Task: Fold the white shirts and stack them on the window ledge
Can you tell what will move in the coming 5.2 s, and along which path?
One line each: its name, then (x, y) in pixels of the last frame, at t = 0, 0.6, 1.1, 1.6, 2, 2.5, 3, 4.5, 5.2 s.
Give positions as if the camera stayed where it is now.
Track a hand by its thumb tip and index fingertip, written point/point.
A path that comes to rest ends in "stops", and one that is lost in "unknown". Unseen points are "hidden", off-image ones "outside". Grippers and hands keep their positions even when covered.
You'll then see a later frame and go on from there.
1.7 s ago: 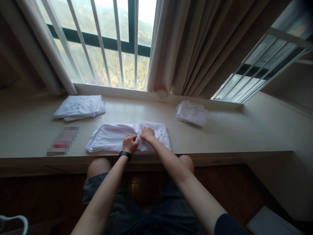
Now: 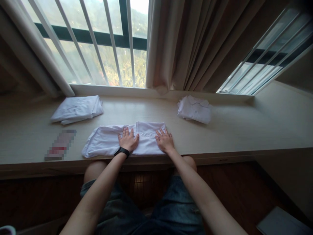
left hand: (138, 134)/(133, 129) (109, 130)/(105, 126) unknown
right hand: (156, 137)/(156, 131) (156, 137)/(156, 131) (156, 137)/(155, 132) (155, 138)/(155, 133) (155, 138)/(156, 133) (123, 127)/(124, 126) (120, 126)/(120, 126) (122, 125)/(121, 126) (118, 134)/(119, 132)

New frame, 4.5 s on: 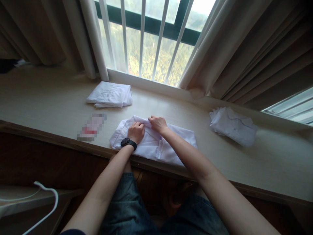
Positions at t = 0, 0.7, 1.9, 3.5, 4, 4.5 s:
white collared shirt: (153, 141) (153, 142) (154, 141) (155, 143) (159, 145) (158, 145)
left hand: (144, 127)/(144, 129) (140, 126)/(139, 119) unknown
right hand: (152, 121)/(150, 122) (148, 131)/(148, 129) (155, 142)/(152, 133) (167, 166)/(163, 154) (173, 151)/(171, 142) (164, 149)/(166, 138)

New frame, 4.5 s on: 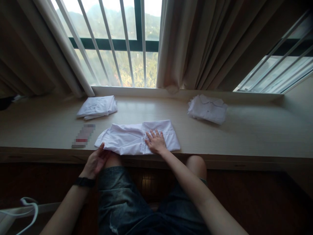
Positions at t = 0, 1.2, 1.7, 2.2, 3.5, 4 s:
white collared shirt: (138, 138) (160, 133) (160, 134) (160, 134) (158, 139) (159, 140)
left hand: (107, 146)/(108, 144) (178, 148)/(180, 138) (155, 135)/(157, 129) (156, 138)/(157, 130) (145, 131)/(147, 128) (144, 133)/(146, 133)

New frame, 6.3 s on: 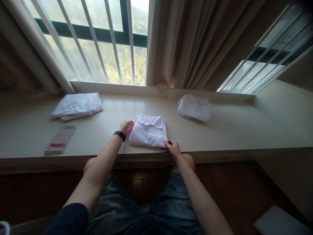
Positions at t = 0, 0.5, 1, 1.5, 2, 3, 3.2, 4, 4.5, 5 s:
left hand: (136, 122)/(132, 121) (140, 123)/(138, 120) (138, 122)/(136, 120) (137, 126)/(136, 120) (139, 118)/(137, 121) (140, 124)/(137, 121) (140, 124)/(140, 119) (144, 129)/(144, 122) (148, 134)/(147, 126) (142, 137)/(141, 128)
right hand: (163, 141)/(165, 144) (164, 137)/(166, 137) (161, 123)/(163, 123) (162, 126)/(165, 123) (164, 123)/(166, 124) (160, 129)/(160, 127) (160, 127)/(160, 122) (152, 129)/(155, 123) (149, 135)/(153, 128) (155, 140)/(157, 132)

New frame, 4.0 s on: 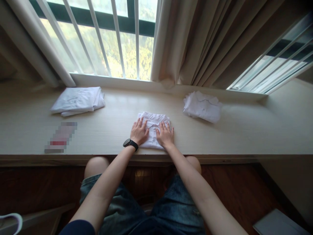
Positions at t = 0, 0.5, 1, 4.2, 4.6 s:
white collared shirt: (153, 130) (153, 130) (153, 131) (211, 102) (216, 95)
left hand: (149, 129)/(148, 121) (153, 135)/(152, 125) (146, 137)/(145, 128) (149, 135)/(147, 139) (149, 134)/(147, 139)
right hand: (157, 129)/(160, 122) (154, 135)/(158, 128) (160, 141)/(162, 132) (208, 100)/(206, 105) (226, 94)/(220, 87)

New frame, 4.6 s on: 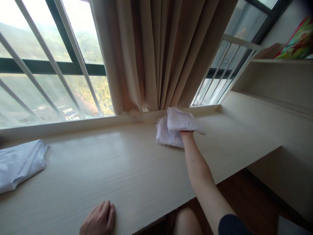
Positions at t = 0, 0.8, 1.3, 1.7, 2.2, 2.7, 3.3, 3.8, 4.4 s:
white collared shirt: (183, 121) (178, 127) (179, 130) stops
white collared shirt: (21, 163) (21, 163) (21, 163) (21, 163) (21, 163) (13, 170) (43, 141) (90, 145) (120, 174)
left hand: (114, 206)/(112, 214) (113, 206)/(111, 214) (113, 206)/(112, 215) (112, 208)/(111, 216) (18, 179)/(16, 185) outside outside unknown
right hand: (191, 120)/(184, 114) (173, 126)/(179, 120) (169, 130)/(173, 126) (159, 153)/(162, 145) (146, 165)/(148, 158) (146, 164)/(148, 157) (139, 174)/(141, 165) (102, 219)/(115, 188) unknown

